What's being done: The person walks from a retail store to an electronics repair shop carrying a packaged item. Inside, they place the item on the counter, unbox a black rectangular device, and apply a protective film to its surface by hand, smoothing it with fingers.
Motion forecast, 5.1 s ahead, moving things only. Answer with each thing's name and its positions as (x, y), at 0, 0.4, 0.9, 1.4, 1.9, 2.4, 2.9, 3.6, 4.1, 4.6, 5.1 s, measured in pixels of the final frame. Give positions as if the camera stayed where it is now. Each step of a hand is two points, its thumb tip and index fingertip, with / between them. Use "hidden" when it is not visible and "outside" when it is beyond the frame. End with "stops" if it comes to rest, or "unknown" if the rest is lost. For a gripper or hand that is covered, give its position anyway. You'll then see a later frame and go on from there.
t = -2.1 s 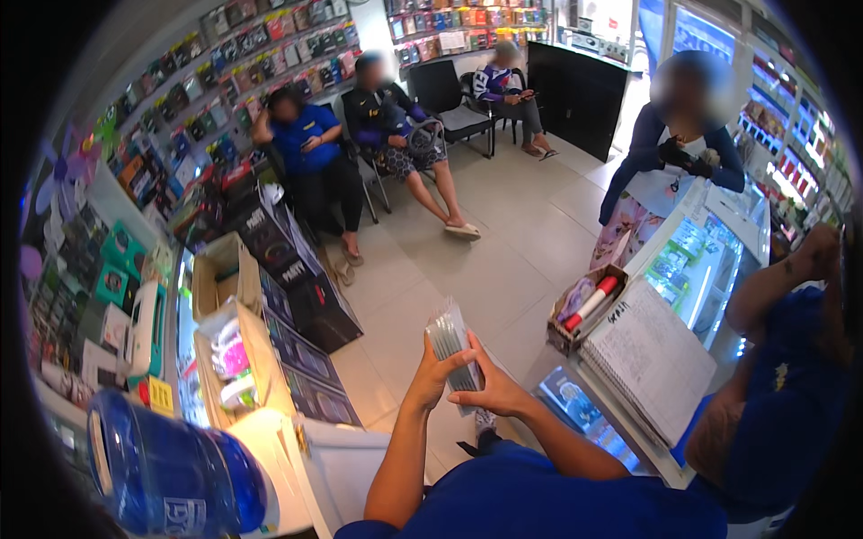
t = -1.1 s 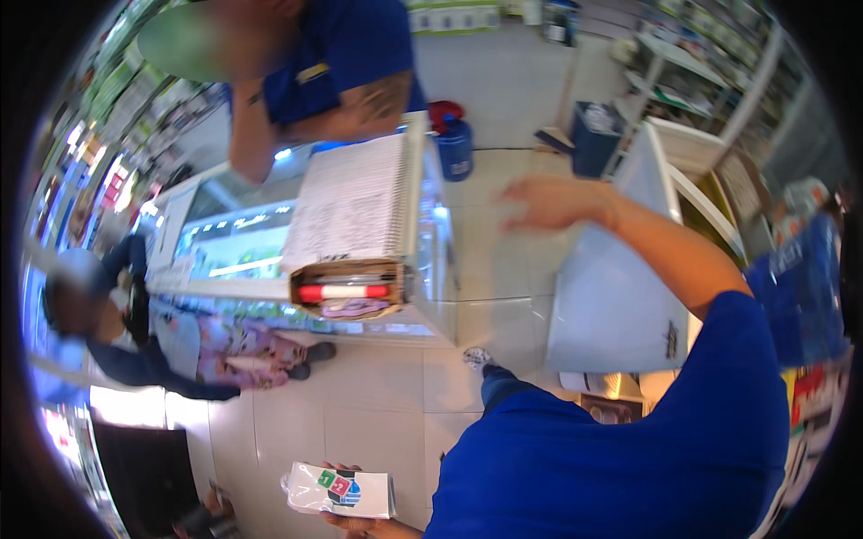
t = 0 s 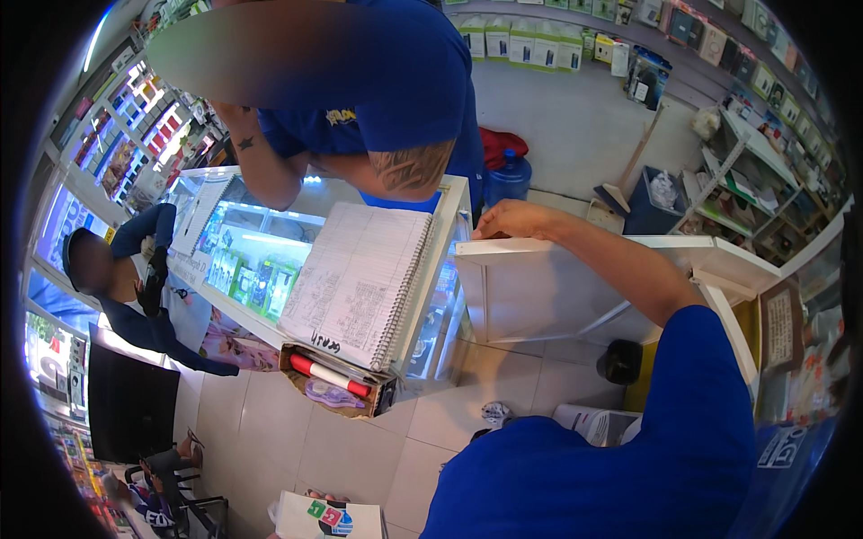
stack of screen protector packs: (330, 519) (331, 519) (317, 516) (361, 473) (422, 406) (489, 319) (514, 260) (476, 346) (262, 509) (211, 481) (165, 440)
plain white swing gate: (560, 290) (552, 276) (549, 281) (592, 260) (587, 260) (564, 280) (566, 269) (553, 321) (553, 321) hidden hidden
left hand: (298, 533)/(294, 488) outside/(286, 494) outside/(278, 498) (339, 360)/(330, 305) (415, 353)/(392, 274) (525, 342)/(463, 272) (534, 282)/(462, 241) (535, 387)/(458, 274) (271, 526)/(246, 470) (205, 476)/(207, 478) (166, 465)/(172, 474)
right hand: (473, 237)/(480, 242) (484, 219)/(494, 223) (495, 217)/(503, 221) (471, 237)/(478, 235) (461, 230)/(467, 229) (484, 223)/(494, 226) (485, 215)/(490, 224) (497, 181)/(505, 190) (336, 477)/(321, 413) (226, 502)/(209, 470) (166, 450)/(172, 445)

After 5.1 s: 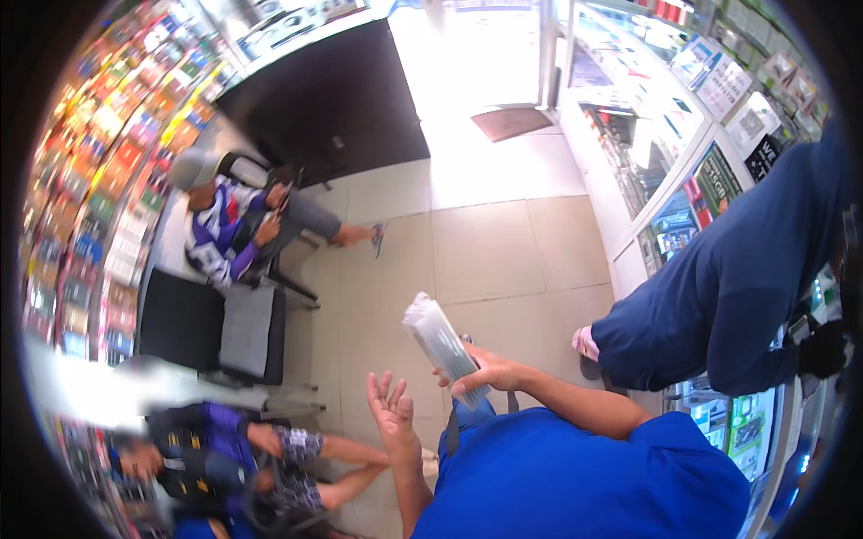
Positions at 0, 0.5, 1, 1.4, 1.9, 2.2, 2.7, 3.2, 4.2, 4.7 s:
stack of screen protector packs: (445, 348) (563, 154) (567, 59) (580, 58) (587, 47) (585, 30) (524, 2) (490, 4) (371, 13) (336, 21)
glass door with PULL sign and posters: (492, 47) (492, 47) (492, 47) outside (477, 4) (475, 20) (404, 93) (404, 93) hidden hidden
left hand: (408, 399)/(372, 378) (486, 96)/(486, 85) (527, 32)/(527, 32) (521, 3)/(523, 6) (514, 8)/(519, 9) (512, 17)/(518, 19) (469, 55)/(466, 66) (460, 58)/(461, 69) (373, 13)/(371, 17) (332, 31)/(331, 34)
right hand: (455, 395)/(433, 346) (547, 168)/(558, 158) (555, 66)/(568, 62) (565, 56)/(583, 62) (576, 44)/(594, 52) (578, 31)/(583, 32) (524, 5)/(519, 4) (492, 3)/(485, 9) unknown

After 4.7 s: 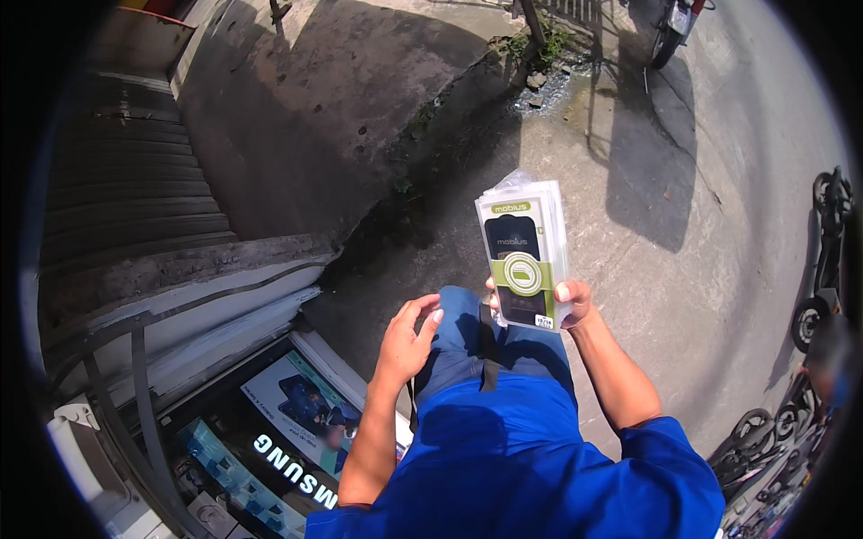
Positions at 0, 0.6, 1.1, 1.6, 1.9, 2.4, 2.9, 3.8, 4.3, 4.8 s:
stack of screen protector packs: (525, 256) (281, 19) outside outside outside outside outside outside outside outside
left hand: (440, 313)/(436, 298) (238, 60)/(244, 64) (185, 73)/(191, 78) (150, 25)/(153, 26) (159, 28)/(162, 29) outside outside outside outside outside
right hand: (561, 296)/(499, 264) (282, 0)/(282, 35) outside/(185, 4) outside/(165, 1) outside outside outside outside outside outside

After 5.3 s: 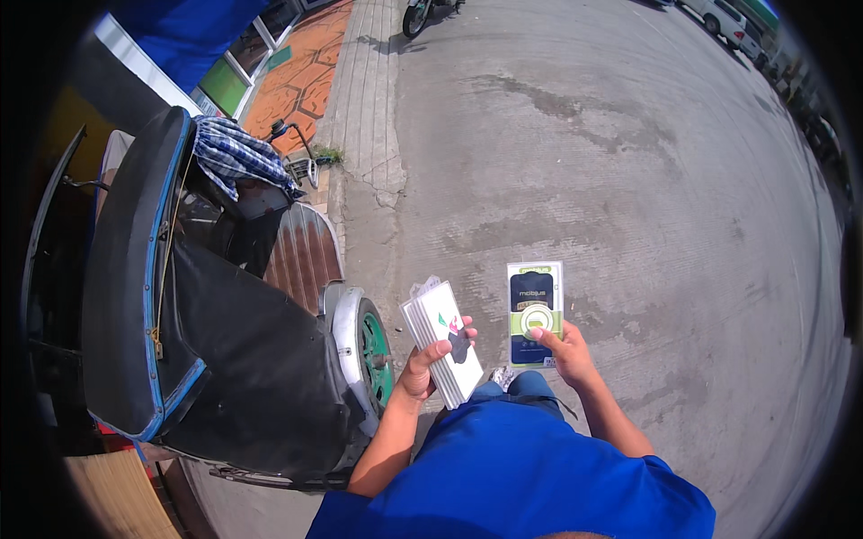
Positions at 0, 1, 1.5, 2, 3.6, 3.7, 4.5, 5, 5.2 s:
stack of screen protector packs: (442, 344) (314, 54) (263, 48) (236, 43) (252, 32) (252, 34) (235, 48) (213, 68) (199, 73)
single green and black screen protector pack: (535, 314) (325, 44) (269, 44) (240, 40) hidden hidden hidden (214, 67) (199, 72)
glass door with two PUSH signs: hidden (251, 51) (251, 51) (251, 51) (251, 51) (251, 51) (226, 53) (218, 56) (220, 51)
left hand: (442, 348)/(460, 320) (309, 48)/(320, 56) (258, 44)/(266, 52) (235, 38)/(239, 47) (253, 27)/(253, 35) (253, 29)/(252, 37) (236, 43)/(237, 50) (211, 66)/(214, 71) (197, 72)/(200, 75)
right hand: (528, 335)/(522, 325) (362, 57)/(358, 69) (278, 25)/(278, 33) (241, 23)/(242, 36) (315, 4)/(317, 7) (303, 13)/(305, 16) (213, 44)/(215, 47) (205, 49)/(205, 52) (207, 48)/(207, 49)

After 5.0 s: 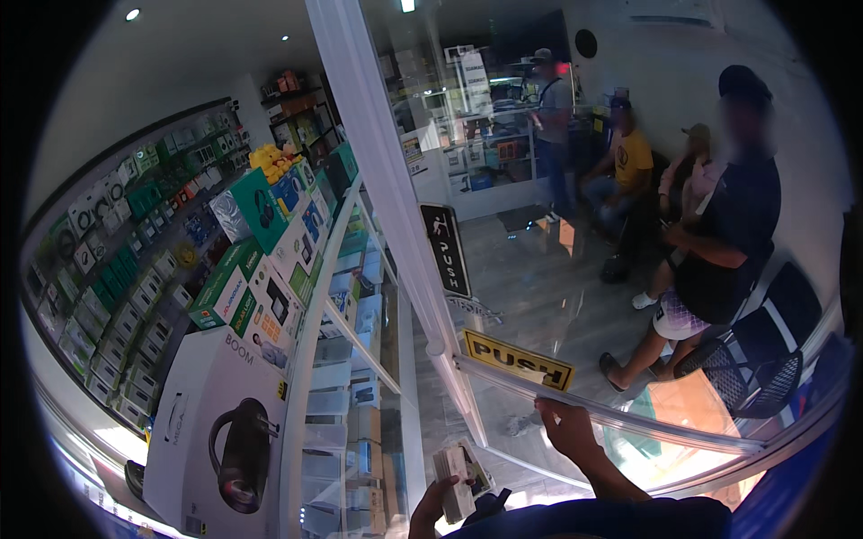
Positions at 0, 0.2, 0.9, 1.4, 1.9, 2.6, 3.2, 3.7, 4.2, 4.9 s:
stack of screen protector packs: (456, 482) (446, 421) (410, 240) (398, 190) (395, 175) (380, 146) (377, 135) (366, 138) (378, 128) (396, 122)
single green and black screen protector pack: (476, 472) (466, 406) (430, 230) (412, 183) (399, 169) (378, 145) (371, 131) (366, 133) (386, 124) (402, 123)
glass door with two PUSH signs: (587, 391) (614, 375) hidden hidden hidden hidden hidden hidden hidden hidden
white swing gate with poster: (418, 168) (418, 168) (418, 168) (418, 168) (411, 161) (415, 173) (406, 167) (431, 151) (417, 136) (403, 130)
left hand: (454, 479)/(463, 473) (444, 415)/(457, 414) (401, 235)/(422, 242) (394, 186)/(407, 191) (394, 171)/(398, 178) (374, 142)/(368, 148) (374, 131)/(369, 135) (362, 134)/(362, 137) (375, 125)/(381, 128) (392, 117)/(405, 121)
right hand: (541, 407)/(538, 403) (577, 374)/(575, 372) (437, 232)/(436, 235) (428, 184)/(428, 191) (390, 140)/(391, 146) (369, 168)/(370, 171) (380, 155)/(379, 157) (416, 132)/(422, 132) (413, 127)/(417, 128) (393, 138)/(397, 136)

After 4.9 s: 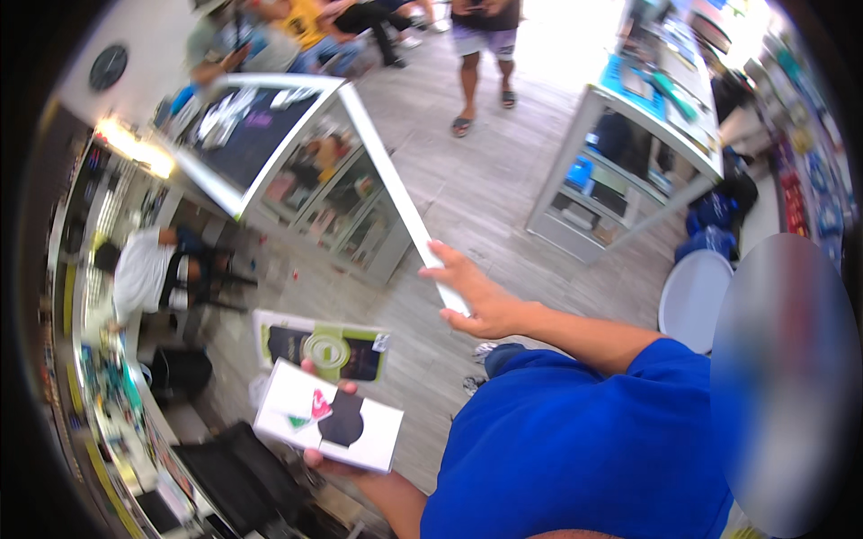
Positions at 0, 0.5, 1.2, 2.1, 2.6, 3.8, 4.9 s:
stack of screen protector packs: (328, 416) (538, 136) (523, 84) (697, 139) (741, 116) (678, 22) (673, 11)
single green and black screen protector pack: (324, 348) (549, 116) (534, 66) (695, 172) (750, 201) (725, 91) (681, 33)
white swing gate with poster: (405, 209) (477, 149) (509, 94) (652, 90) (652, 90) hidden hidden
left hand: (314, 453)/(295, 370) (532, 120)/(532, 110) (505, 78)/(507, 71) (689, 145)/(684, 144) (751, 120)/(731, 109) (687, 28)/(665, 9) (689, 24)/(678, 23)
right hand: (443, 305)/(429, 275) (578, 145)/(567, 145) (588, 120)/(574, 126) (707, 196)/(692, 191) (756, 222)/(748, 215) (734, 101)/(727, 100) (692, 38)/(685, 38)

